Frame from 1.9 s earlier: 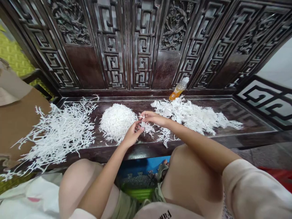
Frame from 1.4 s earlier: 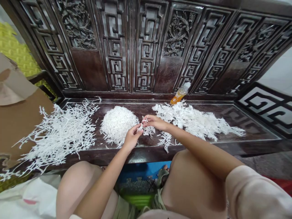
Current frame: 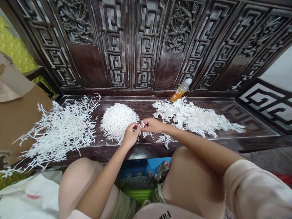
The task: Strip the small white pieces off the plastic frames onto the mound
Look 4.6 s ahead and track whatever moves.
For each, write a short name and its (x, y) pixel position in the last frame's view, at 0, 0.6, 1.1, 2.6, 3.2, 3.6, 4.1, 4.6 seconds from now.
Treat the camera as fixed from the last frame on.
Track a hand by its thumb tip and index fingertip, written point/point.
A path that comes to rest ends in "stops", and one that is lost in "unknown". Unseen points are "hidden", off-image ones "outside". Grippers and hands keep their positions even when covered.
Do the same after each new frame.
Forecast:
white branching plastic frame with small pieces: (146, 130) (147, 131) (148, 133) (152, 135) (157, 124) (151, 127) (151, 132) (149, 130)
left hand: (140, 127)/(140, 128) (139, 126)/(141, 129) (140, 125)/(138, 130) (143, 132)/(141, 134) (128, 122)/(130, 125) (142, 124)/(143, 129) (145, 130)/(147, 134) (141, 131)/(140, 137)
right hand: (142, 129)/(143, 130) (142, 129)/(144, 131) (142, 131)/(144, 132) (143, 132)/(148, 135) (152, 119)/(159, 121) (145, 125)/(149, 126) (143, 129)/(146, 134) (147, 121)/(149, 124)

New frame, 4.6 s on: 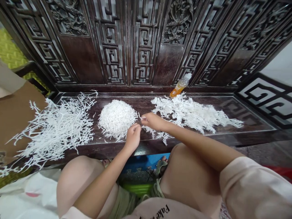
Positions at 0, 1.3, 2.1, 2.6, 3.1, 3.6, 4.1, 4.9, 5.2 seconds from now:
white branching plastic frame with small pieces: (147, 127) (146, 127) (154, 120) (148, 122) (145, 125) (153, 119) (147, 125) (146, 128) (148, 125)
left hand: (139, 129)/(137, 134) (142, 129)/(144, 133) (129, 123)/(132, 125) (131, 120)/(131, 120) (142, 127)/(142, 133) (121, 115)/(121, 114) (143, 124)/(143, 128) (139, 121)/(141, 124) (139, 120)/(140, 128)
right hand: (145, 118)/(148, 121) (141, 124)/(145, 126) (150, 115)/(153, 117) (143, 118)/(147, 121) (141, 122)/(144, 124) (149, 114)/(152, 116) (139, 119)/(143, 122) (139, 121)/(146, 128) (138, 120)/(142, 125)

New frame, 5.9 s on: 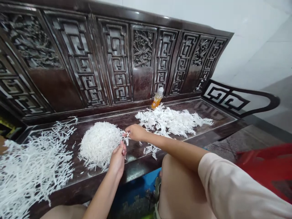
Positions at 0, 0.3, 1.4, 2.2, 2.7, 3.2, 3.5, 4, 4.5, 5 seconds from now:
white branching plastic frame with small pieces: (130, 138) (145, 125) (132, 140) (141, 129) (138, 133) (134, 139) (131, 143) (137, 132) stops
left hand: (123, 140)/(124, 148) (114, 149)/(118, 164) (114, 135)/(118, 134) (125, 146)/(123, 158) (106, 141)/(102, 136) (120, 140)/(120, 136) (126, 142)/(128, 149) (112, 140)/(111, 139) (109, 141)/(109, 141) (125, 152)/(123, 153)
right hand: (122, 135)/(126, 137) (141, 116)/(146, 122) (125, 129)/(127, 135) (134, 117)/(138, 121) (131, 123)/(132, 130) (125, 131)/(128, 138) (121, 135)/(126, 142) (136, 121)/(139, 126) (135, 119)/(136, 125) (137, 117)/(138, 123)

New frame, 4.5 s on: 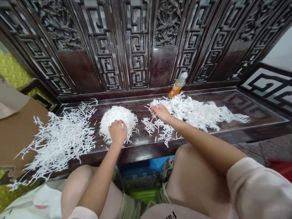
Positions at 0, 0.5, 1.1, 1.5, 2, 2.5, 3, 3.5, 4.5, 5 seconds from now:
white branching plastic frame with small pieces: (151, 121) (152, 119) (152, 120) (152, 120) (151, 121) (151, 123) (156, 114) (154, 123) (161, 113) (157, 117)
left hand: (125, 124)/(125, 123) (138, 135)/(137, 136) (140, 135)/(140, 132) (138, 142)/(134, 146) (131, 140)/(125, 143) (107, 152)/(108, 155) (114, 136)/(114, 140) (149, 134)/(147, 132) (152, 139)/(150, 133) (136, 126)/(133, 123)
right hand: (152, 105)/(152, 112) (154, 103)/(154, 109) (152, 105)/(153, 111) (152, 105)/(153, 111) (152, 105)/(153, 111) (148, 108)/(149, 114) (159, 97)/(159, 103) (151, 99)/(150, 108) (163, 94)/(161, 102) (158, 98)/(156, 105)

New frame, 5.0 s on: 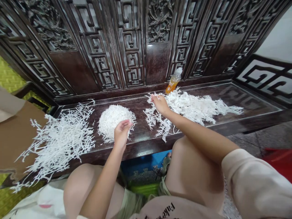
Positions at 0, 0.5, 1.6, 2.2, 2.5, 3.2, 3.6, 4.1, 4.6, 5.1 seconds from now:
white branching plastic frame with small pieces: (152, 113) (149, 123) (148, 124) (143, 125) (143, 129) (141, 140) (143, 140) (150, 134) (151, 133) (151, 130)
left hand: (132, 124)/(130, 121) (126, 122)/(126, 119) (133, 124)/(134, 121) (125, 124)/(127, 122) (133, 125)/(135, 125) (135, 126)/(134, 119) (136, 126)/(137, 125) (138, 128)/(138, 129) (141, 129)/(138, 124) (139, 129)/(140, 130)
right hand: (152, 94)/(152, 102) (142, 108)/(144, 114) (161, 96)/(161, 96) (167, 94)/(163, 95) (151, 99)/(146, 107) (134, 117)/(137, 126) (134, 123)/(139, 128) (135, 125)/(138, 126) (135, 121)/(137, 126) (136, 114)/(142, 120)

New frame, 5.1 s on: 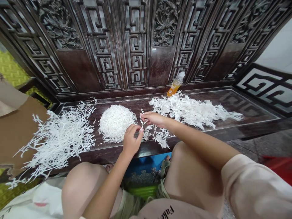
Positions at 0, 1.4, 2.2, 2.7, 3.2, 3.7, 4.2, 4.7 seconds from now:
white branching plastic frame with small pieces: (153, 131) (149, 137) (148, 137) (144, 132) (152, 115) (152, 114) (151, 116) (150, 118)
left hand: (142, 130)/(143, 131) (141, 130)/(141, 126) (136, 128)/(137, 128) (132, 135)/(135, 136) (134, 145)/(133, 148) (135, 148)/(136, 145) (122, 124)/(122, 123) (122, 122)/(121, 120)
right hand: (139, 114)/(145, 120) (138, 119)/(137, 128) (136, 120)/(137, 127) (139, 112)/(145, 118) (160, 94)/(160, 103) (160, 95)/(160, 103) (158, 96)/(158, 104) (152, 100)/(153, 108)

